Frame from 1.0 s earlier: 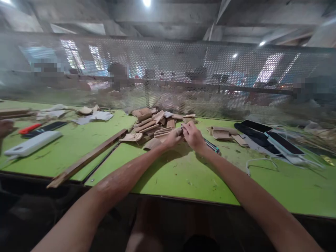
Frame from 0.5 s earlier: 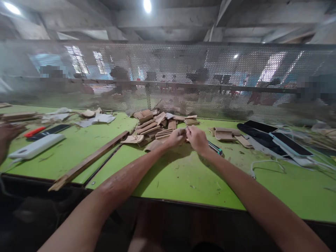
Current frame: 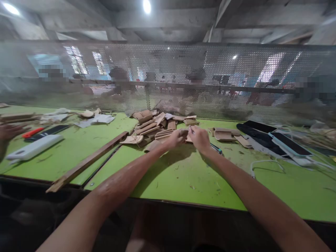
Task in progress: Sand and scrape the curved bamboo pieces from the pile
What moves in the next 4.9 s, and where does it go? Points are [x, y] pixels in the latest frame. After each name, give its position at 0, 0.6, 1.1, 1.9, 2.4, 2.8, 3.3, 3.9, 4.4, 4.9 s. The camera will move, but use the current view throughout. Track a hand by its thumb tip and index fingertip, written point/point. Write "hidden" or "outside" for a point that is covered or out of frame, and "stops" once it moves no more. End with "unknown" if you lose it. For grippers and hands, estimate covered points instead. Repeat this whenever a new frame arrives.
right hand: [189, 129]/[188, 133] [187, 131]/[185, 133] [187, 131]/[182, 127] [187, 132]/[182, 127] [186, 132]/[181, 127] [187, 131]/[182, 127] [187, 131]/[183, 129] stops

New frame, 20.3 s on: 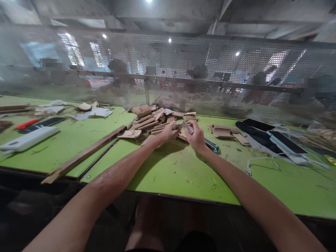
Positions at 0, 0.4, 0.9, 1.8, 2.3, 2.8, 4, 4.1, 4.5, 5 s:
small curved bamboo piece: [177, 127] [179, 128] [182, 128] [183, 131] [184, 131] [184, 130] [179, 130] [181, 130] [180, 129] [178, 131]
left hand: [180, 131]/[179, 130] [181, 133]/[182, 131] [184, 134]/[183, 131] [185, 136]/[183, 133] [186, 135]/[185, 133] [186, 134]/[184, 133] [182, 135]/[184, 132] stops
right hand: [186, 128]/[186, 123] [185, 129]/[183, 123] [188, 128]/[185, 125] [189, 128]/[187, 125] [190, 126]/[188, 125] [189, 124]/[191, 128] [183, 126]/[182, 128] [186, 125]/[184, 127] [183, 126]/[180, 126] [182, 127]/[180, 125]

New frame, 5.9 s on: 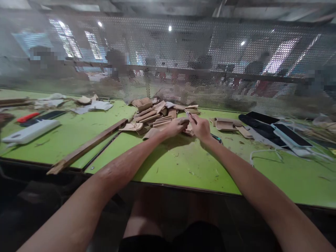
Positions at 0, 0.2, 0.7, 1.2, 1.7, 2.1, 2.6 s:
folded gray sandpaper: [192, 118] [186, 122] [187, 121] [191, 118] [189, 119] [187, 120] [190, 119]

